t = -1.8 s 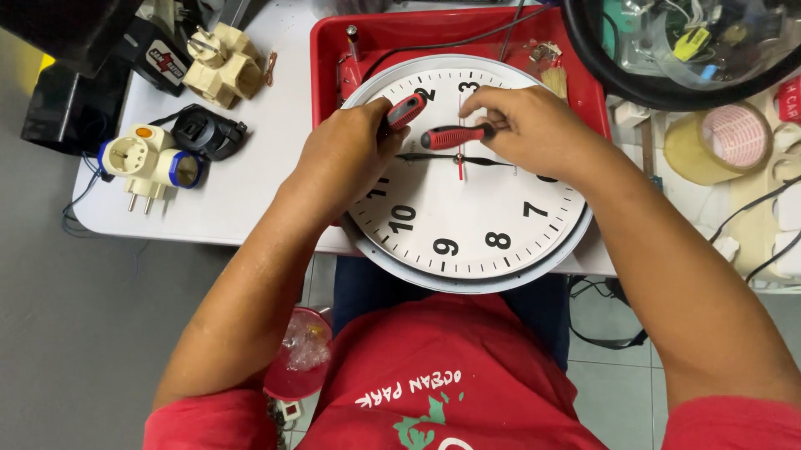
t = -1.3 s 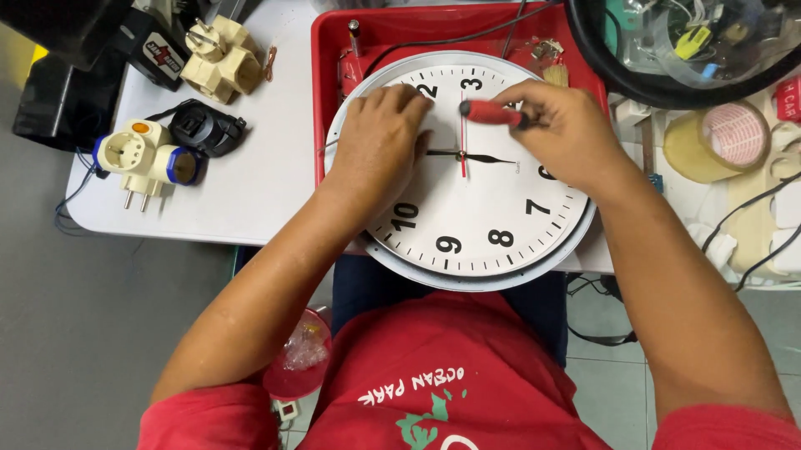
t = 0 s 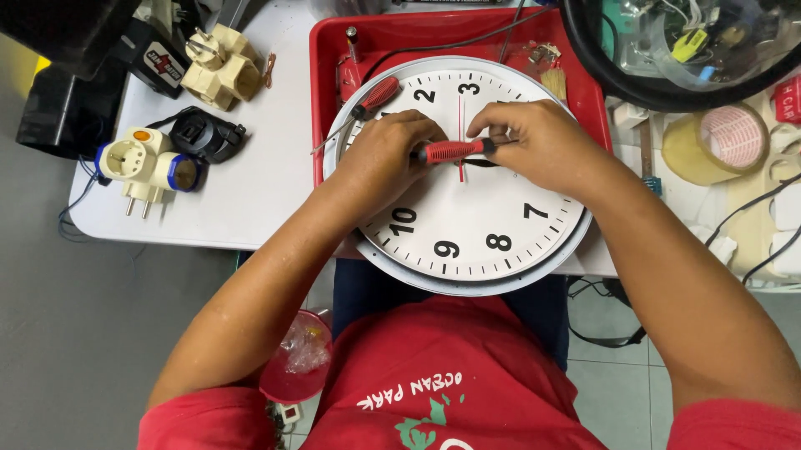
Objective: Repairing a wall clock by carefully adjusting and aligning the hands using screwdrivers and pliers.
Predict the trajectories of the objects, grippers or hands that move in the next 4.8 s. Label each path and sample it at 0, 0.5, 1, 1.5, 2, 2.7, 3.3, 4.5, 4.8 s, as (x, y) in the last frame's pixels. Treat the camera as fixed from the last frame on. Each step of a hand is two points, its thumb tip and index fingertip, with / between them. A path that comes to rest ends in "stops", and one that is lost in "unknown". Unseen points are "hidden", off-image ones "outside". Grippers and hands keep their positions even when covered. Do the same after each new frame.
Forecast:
red and black screwdriver: (471, 149) (518, 101) (497, 115) (493, 114) (493, 109) (500, 106) (496, 110) (491, 134) (504, 100)
thin red second hand: (461, 134) (471, 130) (465, 128) (463, 123) hidden hidden hidden (453, 71) (453, 71)
left hand: (427, 163)/(438, 146) (442, 161)/(452, 165) (445, 158)/(450, 163) (442, 155)/(449, 162) (446, 150)/(448, 156) (441, 156)/(449, 150) (450, 165)/(445, 154) (434, 173)/(445, 154) (432, 167)/(441, 152)
right hand: (493, 146)/(471, 135) (512, 116)/(505, 142) (496, 129)/(493, 147) (495, 131)/(490, 148) (497, 132)/(492, 154) (502, 125)/(496, 145) (500, 123)/(493, 144) (501, 146)/(499, 125) (476, 161)/(468, 146)

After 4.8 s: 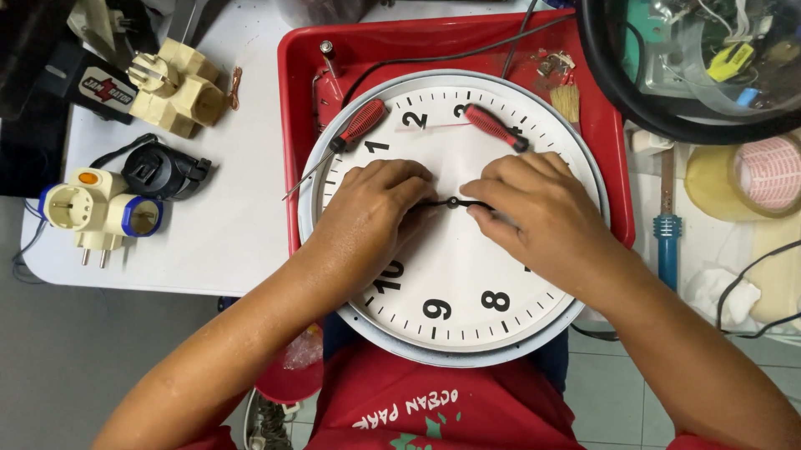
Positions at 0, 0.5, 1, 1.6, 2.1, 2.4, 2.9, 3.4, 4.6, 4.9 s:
red and black screwdriver: (507, 134) (517, 121) stops
left hand: (423, 212)/(434, 194) (428, 201)/(444, 193) (436, 208)/(447, 195) (436, 209)/(446, 204) (427, 208)/(446, 203) (429, 207)/(446, 205) (433, 211)/(437, 195) (435, 218)/(442, 206) stops
right hand: (473, 208)/(463, 193) (472, 211)/(460, 204) (475, 205)/(459, 204) (474, 202)/(460, 207) (472, 206)/(459, 208) (470, 203)/(458, 207) (467, 205)/(455, 204) (471, 211)/(457, 211) stops

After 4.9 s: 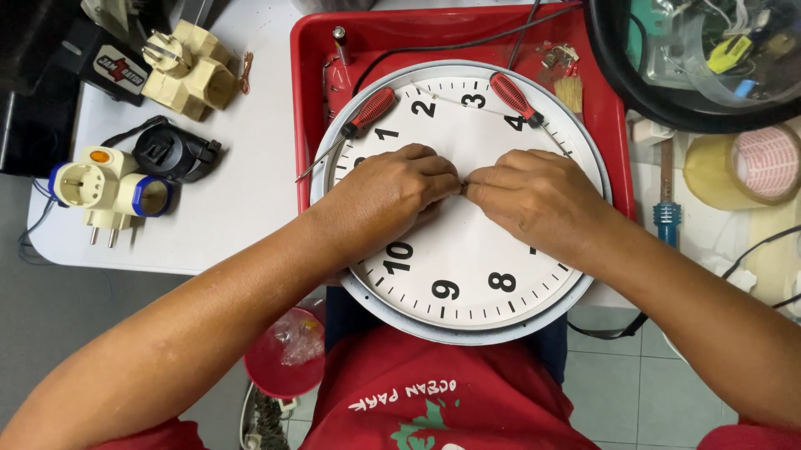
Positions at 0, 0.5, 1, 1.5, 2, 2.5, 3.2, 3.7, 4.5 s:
red and black screwdriver: (360, 120) (360, 120) (360, 120) (360, 120) (360, 120) (360, 120) (374, 106) (355, 75) (360, 104)
red and black screwdriver: (524, 110) (524, 110) (524, 110) (524, 110) (524, 110) (524, 110) (524, 110) (522, 111) (522, 90)
left hand: (440, 198)/(455, 189) (440, 193)/(446, 171) (441, 193)/(452, 179) (447, 196)/(457, 182) (441, 198)/(457, 183) (441, 195)/(452, 181) (390, 117)/(353, 111) (354, 101)/(335, 87) (364, 109)/(389, 99)
right hand: (477, 195)/(468, 195) (477, 182)/(466, 179) (479, 180)/(468, 181) (478, 192)/(472, 194) (475, 194)/(469, 194) (492, 177)/(482, 173) (546, 146)/(549, 122) (527, 121)/(545, 125) (526, 99)/(503, 106)

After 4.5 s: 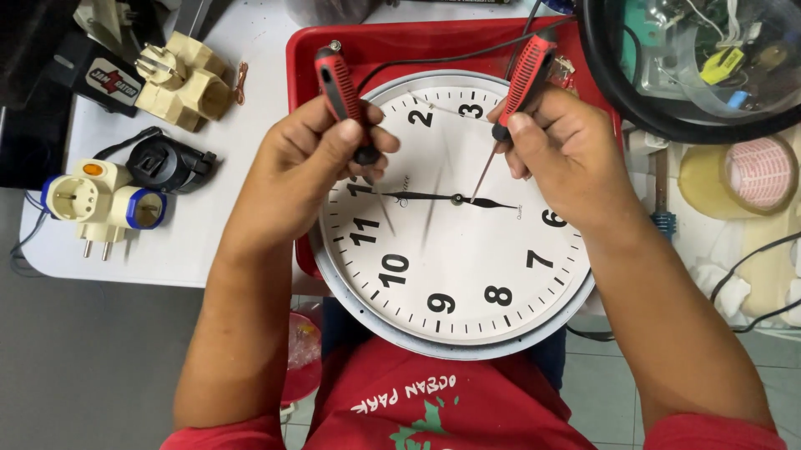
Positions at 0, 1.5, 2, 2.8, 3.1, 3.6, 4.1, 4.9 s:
red and black screwdriver: (352, 120) (439, 125) (447, 128) (393, 151) (425, 172) (442, 188) (441, 190) (383, 128)
red and black screwdriver: (514, 105) (577, 115) (575, 115) (506, 212) (493, 226) (492, 226) (491, 227) (503, 217)
long black minute hand: (411, 195) (411, 195) (411, 195) (411, 195) (434, 195) hidden hidden (411, 200)
left hand: (355, 128)/(381, 115) (470, 149)/(437, 130) (486, 151)/(438, 133) (402, 167)/(386, 174) (424, 181)/(407, 187) (432, 196)/(424, 190) (428, 198)/(439, 178) (395, 151)/(383, 148)
right hand: (518, 115)/(496, 120) (574, 121)/(577, 101) (571, 121)/(569, 101) (491, 225)/(476, 194) (500, 215)/(462, 200) (494, 214)/(463, 206) (485, 217)/(473, 208) (504, 213)/(463, 190)

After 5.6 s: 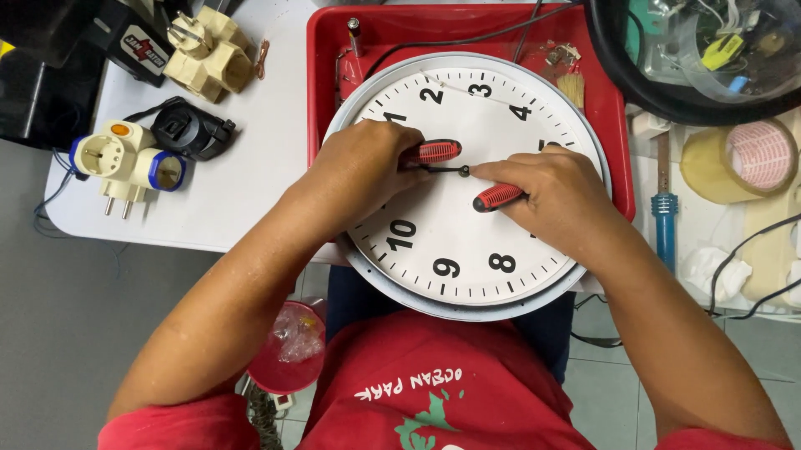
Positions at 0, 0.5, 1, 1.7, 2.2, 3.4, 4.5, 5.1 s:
red and black screwdriver: (425, 153) (427, 150) (449, 157) (441, 146) (420, 116) (395, 119) stops
red and black screwdriver: (508, 193) (533, 165) (537, 162) (531, 163) (519, 129) (548, 100) stops
long black minute hand: (437, 169) (441, 169) (446, 165) (452, 159) (431, 165) (450, 162) (459, 237) (490, 217)
left hand: (417, 176)/(418, 150) (413, 176)/(419, 148) (438, 175)/(440, 156) (433, 166)/(432, 151) (430, 130)/(406, 139) (438, 175)/(437, 163) (474, 242)/(484, 235) (475, 223)/(486, 212)
right hand: (501, 186)/(481, 172) (517, 165)/(502, 149) (524, 161)/(508, 143) (522, 164)/(507, 146) (514, 149)/(511, 111) (476, 164)/(468, 155) (509, 225)/(506, 211) (517, 211)/(513, 207)

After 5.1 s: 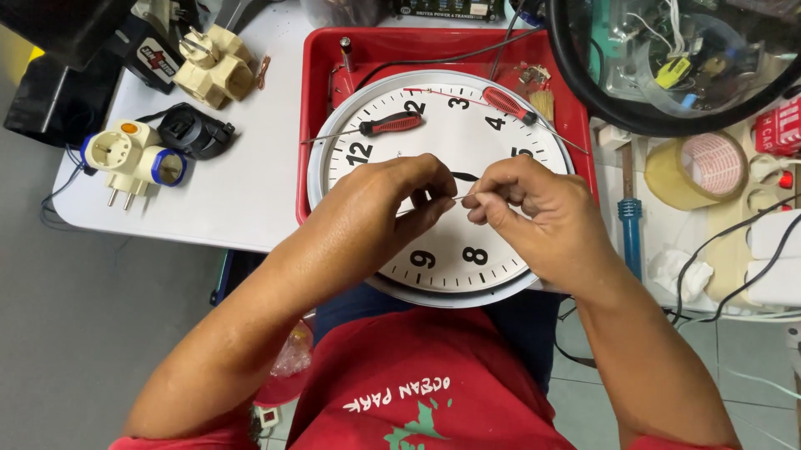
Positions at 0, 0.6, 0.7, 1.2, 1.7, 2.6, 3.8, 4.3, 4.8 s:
long black minute hand: (453, 199) (430, 158) (435, 156) (432, 164) (434, 169) (433, 175) (428, 177) (433, 178) (435, 174)
left hand: (441, 205)/(450, 196) (413, 160)/(426, 151) (418, 157)/(426, 150) (420, 158)/(429, 157) (420, 170)/(426, 161) (424, 185)/(434, 173) (412, 186)/(425, 171) (422, 179)/(434, 175) (426, 176)/(436, 173)
right hand: (481, 199)/(477, 195) (469, 160)/(458, 155) (465, 159)/(454, 153) (457, 161)/(453, 158) (454, 162)/(453, 165) (452, 171)/(453, 171) (448, 182)/(451, 179) (451, 183)/(454, 183) (457, 182)/(451, 176)

